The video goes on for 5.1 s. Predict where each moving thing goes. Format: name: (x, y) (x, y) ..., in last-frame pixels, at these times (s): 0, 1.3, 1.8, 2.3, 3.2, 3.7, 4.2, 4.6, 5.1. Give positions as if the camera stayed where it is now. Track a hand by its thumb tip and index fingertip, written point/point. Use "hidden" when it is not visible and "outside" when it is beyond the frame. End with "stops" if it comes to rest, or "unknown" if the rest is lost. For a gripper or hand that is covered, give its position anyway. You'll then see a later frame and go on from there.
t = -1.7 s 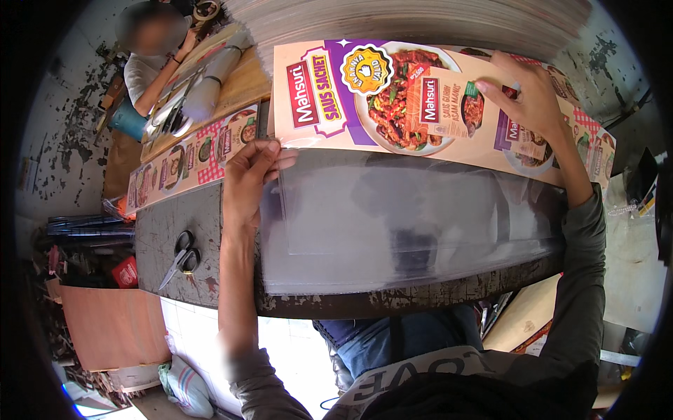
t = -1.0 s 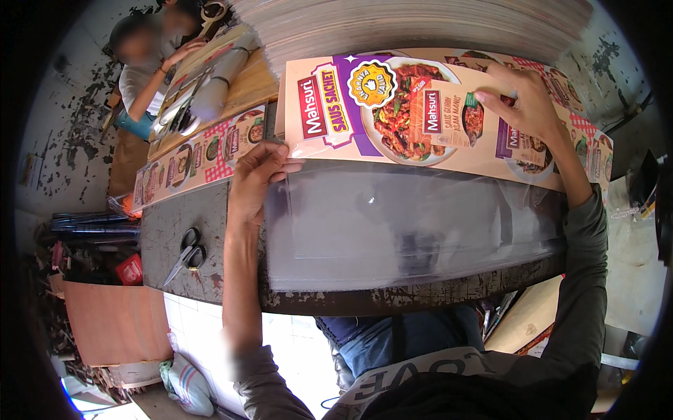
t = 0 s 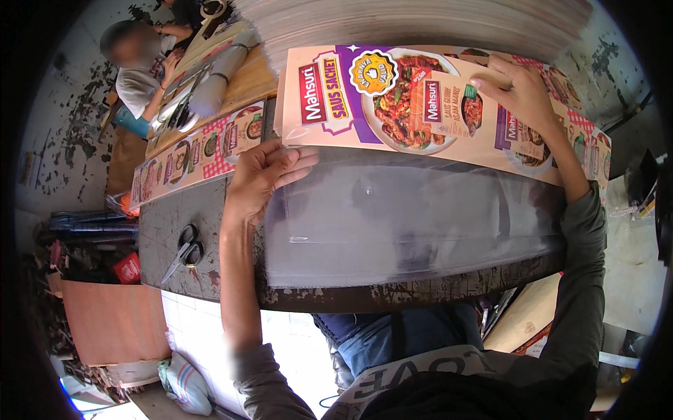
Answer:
long Mahsuri printed card in clear sleeve: (450, 105) (433, 168) (435, 180) (435, 184) (438, 201) stops
left hand: (294, 145)/(301, 148) (256, 169)/(251, 147) (360, 204)/(340, 149) (360, 205)/(344, 148) (346, 200)/(337, 167) (346, 199)/(342, 169) (324, 195)/(299, 182) (313, 181)/(292, 175) (308, 176)/(289, 170)
right hand: (478, 83)/(492, 75) (473, 145)/(469, 103) (513, 190)/(518, 135) (509, 196)/(514, 135) (510, 196)/(515, 151) (510, 191)/(520, 171) (513, 189)/(523, 174) (519, 181)/(529, 167) (522, 174)/(530, 166)

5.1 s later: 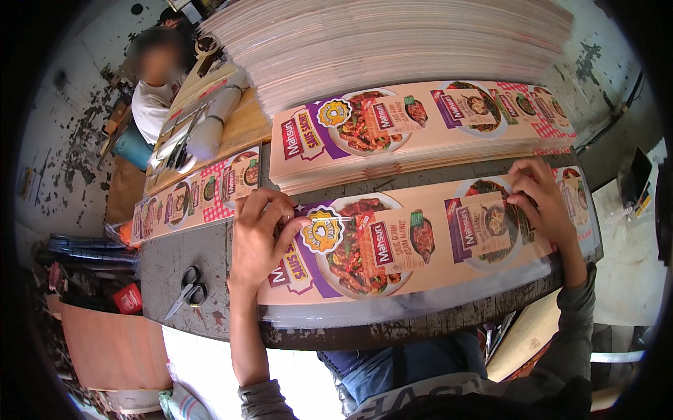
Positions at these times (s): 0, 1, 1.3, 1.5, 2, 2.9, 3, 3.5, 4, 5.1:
long Mahsuri printed card in clear sleeve: (431, 237) (436, 234) (438, 236) (436, 240) (435, 245) (410, 246) (405, 235) (363, 236) (235, 206) (180, 215)
left hand: (306, 222)/(287, 217) (314, 213)/(300, 206) (310, 212)/(297, 208) (309, 211)/(294, 209) (300, 218)/(283, 213) (234, 209)/(226, 205) (213, 198)/(206, 192) (171, 203)/(164, 194) (130, 239)/(129, 233) (198, 253)/(186, 249)
right hand: (512, 201)/(519, 192) (512, 176)/(515, 171) (515, 175)/(517, 170) (516, 174)/(519, 171) (517, 173)/(520, 169) (560, 149)/(564, 144) (567, 149)/(569, 144) (560, 137)/(548, 122) (422, 83)/(418, 92) (236, 225)/(233, 193)

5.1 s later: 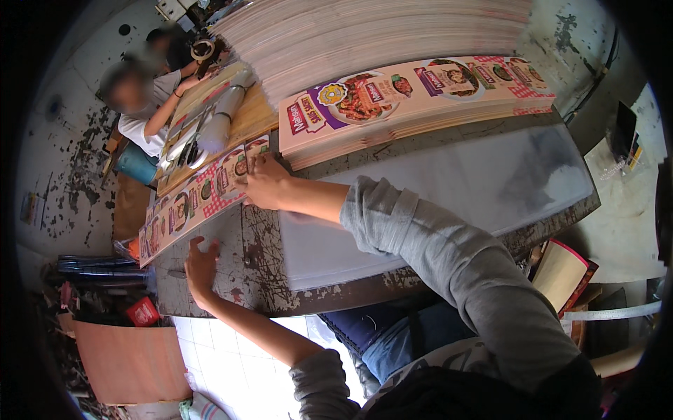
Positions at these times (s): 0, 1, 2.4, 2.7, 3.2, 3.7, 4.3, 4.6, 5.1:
long Mahsuri printed card in clear sleeve: (196, 199) (202, 186) (207, 182) stops
black-handled scissors: (183, 274) (197, 271) (197, 261) stops
left hand: (213, 240)/(200, 239) (212, 261)/(200, 257) (357, 179)/(351, 154) (384, 193)/(374, 169) (370, 199)/(351, 171) (368, 202)/(355, 174) (350, 175)/(351, 165) (343, 173)/(348, 163) (354, 183)/(354, 173)
right hand: (249, 208)/(244, 180) (248, 204)/(251, 176) (474, 77)/(479, 56) (476, 75)/(482, 55) stops

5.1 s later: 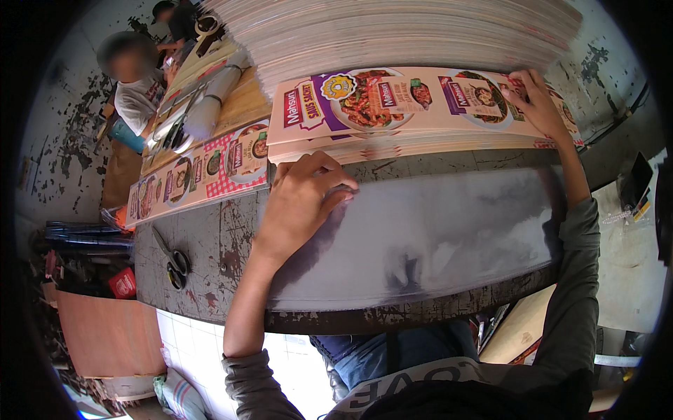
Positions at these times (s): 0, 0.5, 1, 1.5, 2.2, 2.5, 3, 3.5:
left hand: (348, 199)/(350, 188) (349, 199)/(352, 191) (352, 207)/(353, 194) (320, 182)/(319, 175) (357, 241)/(360, 200) (349, 246)/(345, 207) (179, 369)/(170, 372) (281, 201)/(274, 182)

